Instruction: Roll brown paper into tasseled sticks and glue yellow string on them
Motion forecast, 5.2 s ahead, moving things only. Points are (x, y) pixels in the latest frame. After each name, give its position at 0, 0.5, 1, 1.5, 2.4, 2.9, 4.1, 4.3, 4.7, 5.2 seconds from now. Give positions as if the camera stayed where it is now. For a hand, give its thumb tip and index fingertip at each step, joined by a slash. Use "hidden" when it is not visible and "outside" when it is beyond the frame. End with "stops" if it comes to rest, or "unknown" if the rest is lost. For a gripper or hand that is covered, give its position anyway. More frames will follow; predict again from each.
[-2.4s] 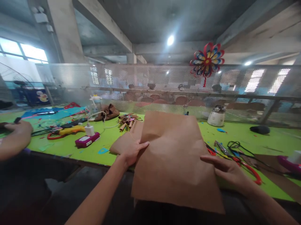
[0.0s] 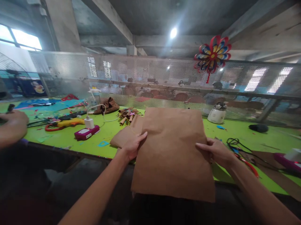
large folded brown paper sheet: (173, 150) (173, 146) (176, 145) (178, 166) (177, 167) (178, 165) (172, 170) (172, 171) (174, 170) (175, 167)
left hand: (149, 134)/(154, 133) (153, 142)/(155, 138) (153, 143)/(155, 139) (150, 144)/(150, 144) (156, 147)/(155, 140) (152, 145)/(154, 144) (170, 155)/(171, 150) (174, 158)/(176, 149) (173, 160)/(173, 151) (162, 163)/(161, 151)
right hand: (197, 145)/(194, 141) (197, 147)/(194, 145) (200, 147)/(196, 142) (202, 147)/(202, 149) (202, 144)/(196, 145) (195, 145)/(193, 142) (173, 161)/(168, 148) (173, 160)/(169, 148) (178, 161)/(174, 148) (190, 160)/(190, 148)

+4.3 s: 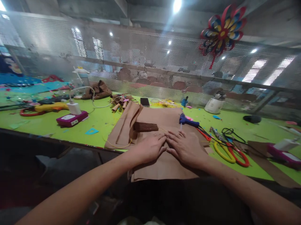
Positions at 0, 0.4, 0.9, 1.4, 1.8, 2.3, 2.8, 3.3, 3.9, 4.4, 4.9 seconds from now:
large folded brown paper sheet: (166, 161) (168, 159) (169, 157) (168, 156) (169, 154) (170, 162) (165, 130) (156, 122) (159, 122) (174, 139) (185, 145)
thick stack of small brown paper pieces: (146, 123) (146, 123) (146, 123) (146, 123) (146, 123) (146, 123) (146, 123) (146, 123) (146, 123) (139, 124) (141, 120)
left hand: (169, 148)/(171, 138) (167, 150)/(167, 140) (156, 153)/(156, 141) (153, 151)/(148, 145) (146, 135)/(144, 136) (156, 144)/(149, 144) (149, 123)/(146, 127) (139, 122)/(139, 125) (131, 116)/(130, 115) (130, 129)/(131, 129) (137, 125)/(138, 125)
right hand: (168, 150)/(164, 138) (172, 150)/(169, 137) (185, 149)/(185, 137) (185, 147)/(187, 137) (190, 144)/(192, 140) (195, 141)/(193, 140) (216, 138)/(208, 141) (175, 143)/(176, 150) (175, 136)/(177, 140) (197, 142)/(191, 143) (213, 147)/(207, 146)

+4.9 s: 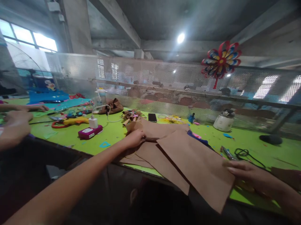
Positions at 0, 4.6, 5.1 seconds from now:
large folded brown paper sheet: (195, 164) (185, 148) (180, 148)
left hand: (147, 140)/(147, 140) (148, 135)/(149, 134) (157, 138)/(158, 132)
right hand: (226, 168)/(219, 167) (204, 157)/(203, 158) (198, 156)/(197, 143)

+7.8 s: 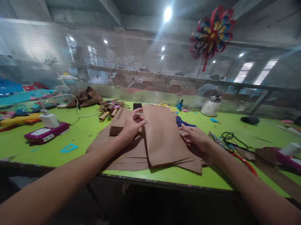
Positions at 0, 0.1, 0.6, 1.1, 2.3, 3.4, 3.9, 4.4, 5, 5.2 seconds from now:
large folded brown paper sheet: (164, 136) (164, 134) (166, 134) (163, 132) (167, 136) (161, 121) (162, 122) (162, 124) (160, 135) (160, 139)
left hand: (146, 121)/(144, 110) (146, 120)/(144, 109) (148, 123)/(141, 112) (152, 125)/(150, 119) unknown
right hand: (182, 126)/(179, 132) (181, 126)/(180, 133) (178, 133)/(178, 135) (175, 134)/(173, 133) (178, 129)/(183, 135) (174, 127)/(172, 127) (174, 127)/(172, 130) (173, 128)/(172, 131) (169, 139)/(170, 143) (169, 144)/(171, 148)

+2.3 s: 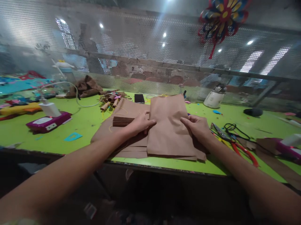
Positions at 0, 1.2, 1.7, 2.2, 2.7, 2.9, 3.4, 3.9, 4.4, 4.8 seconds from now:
large folded brown paper sheet: (169, 126) (164, 111) (165, 112) (164, 114) (163, 126) (163, 129) (165, 133) (166, 131) (167, 133) (167, 129)
right hand: (182, 119)/(186, 126) (177, 117)/(174, 118) (178, 117)/(175, 120) (177, 118)/(175, 122) (172, 129)/(172, 133) (172, 134)/(174, 137) (178, 136)/(179, 131) (180, 135)/(180, 128) (184, 137)/(182, 129) (167, 150)/(163, 149)

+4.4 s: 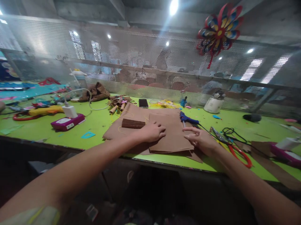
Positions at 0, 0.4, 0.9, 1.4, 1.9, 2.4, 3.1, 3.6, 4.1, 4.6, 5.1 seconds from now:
left hand: (167, 135)/(166, 134) (166, 136)/(166, 132) (164, 138)/(166, 137) (164, 138)/(166, 131) (163, 139)/(166, 132) (165, 138)/(166, 133) (165, 136)/(166, 131) (164, 135)/(166, 130) (162, 131)/(159, 129) (161, 128)/(159, 128) unknown
right hand: (185, 137)/(182, 131) (169, 147)/(166, 147) (150, 160)/(148, 155) (152, 151)/(148, 149) (156, 151)/(150, 151) (152, 155)/(153, 158) (148, 165)/(147, 155) (148, 176)/(148, 159) (169, 159)/(165, 148) (172, 157)/(169, 152) (173, 157)/(171, 153)

